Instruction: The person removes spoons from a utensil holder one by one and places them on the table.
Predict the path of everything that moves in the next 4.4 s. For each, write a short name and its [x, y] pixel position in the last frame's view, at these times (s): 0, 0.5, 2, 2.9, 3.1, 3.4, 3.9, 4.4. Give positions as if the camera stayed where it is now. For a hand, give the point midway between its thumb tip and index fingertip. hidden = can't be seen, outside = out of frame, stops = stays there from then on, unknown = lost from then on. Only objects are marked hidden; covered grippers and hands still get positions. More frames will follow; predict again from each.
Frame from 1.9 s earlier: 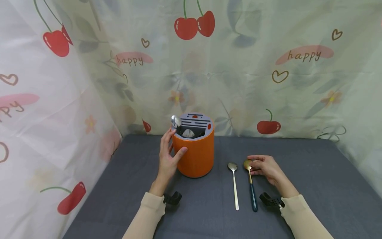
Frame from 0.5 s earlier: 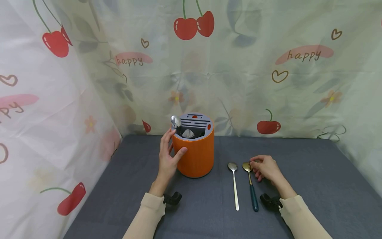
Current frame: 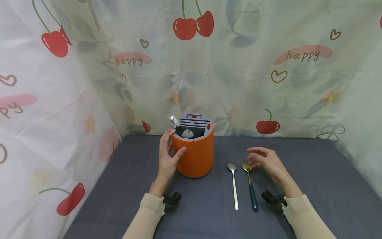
right hand: [246, 150] [247, 142] [238, 128] [225, 121] [221, 120] [215, 119] [202, 121] [191, 130]

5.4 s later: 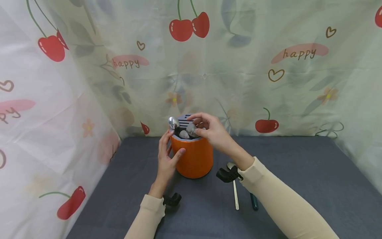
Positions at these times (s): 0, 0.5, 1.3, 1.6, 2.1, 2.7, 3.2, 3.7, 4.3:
silver spoon with white handle: [192, 131] [189, 132] [200, 121] [213, 112] [228, 116] [238, 130] [244, 144] [248, 154] [261, 166]
right hand: [191, 124] [191, 126] [209, 108] [224, 98] [236, 99] [243, 112] [246, 125] [246, 133] [255, 141]

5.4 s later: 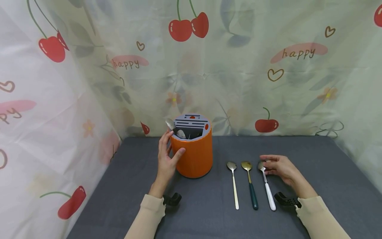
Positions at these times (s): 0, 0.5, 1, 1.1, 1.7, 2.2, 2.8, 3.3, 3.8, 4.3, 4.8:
right hand: [258, 159] [259, 161] [259, 162] [259, 162] [258, 162] [262, 159] [261, 151] [258, 150] [254, 147] [243, 137] [229, 130]

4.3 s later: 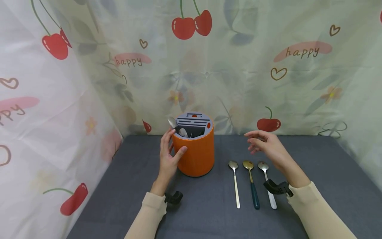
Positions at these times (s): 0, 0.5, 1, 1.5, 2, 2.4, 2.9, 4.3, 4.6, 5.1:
silver spoon with white handle: [183, 133] [183, 133] [183, 133] [183, 133] [183, 133] [184, 132] [187, 129] [250, 127] [262, 135] [278, 154]
right hand: [245, 136] [231, 128] [215, 121] [199, 120] [183, 128] [182, 129] [187, 124] [252, 108] [262, 117] [274, 131]

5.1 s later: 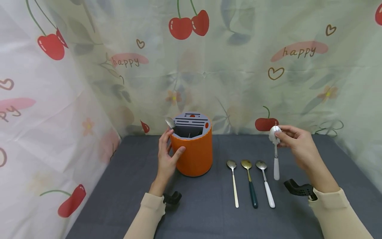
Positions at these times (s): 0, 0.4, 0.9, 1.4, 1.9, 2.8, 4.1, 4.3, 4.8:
silver spoon with white handle: [276, 153] [282, 167] [285, 176] [286, 180] [284, 183] stops
right hand: [271, 131] [274, 143] [275, 151] [273, 155] [271, 159] [275, 162] [279, 156] [278, 150] [270, 145]

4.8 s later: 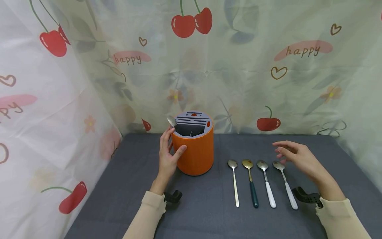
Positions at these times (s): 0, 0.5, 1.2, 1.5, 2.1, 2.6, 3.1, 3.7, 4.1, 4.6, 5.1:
right hand: [272, 145] [265, 141] [255, 129] [251, 125] [241, 120] [235, 116] [226, 113] [213, 113] [206, 114] [196, 116] [187, 117]

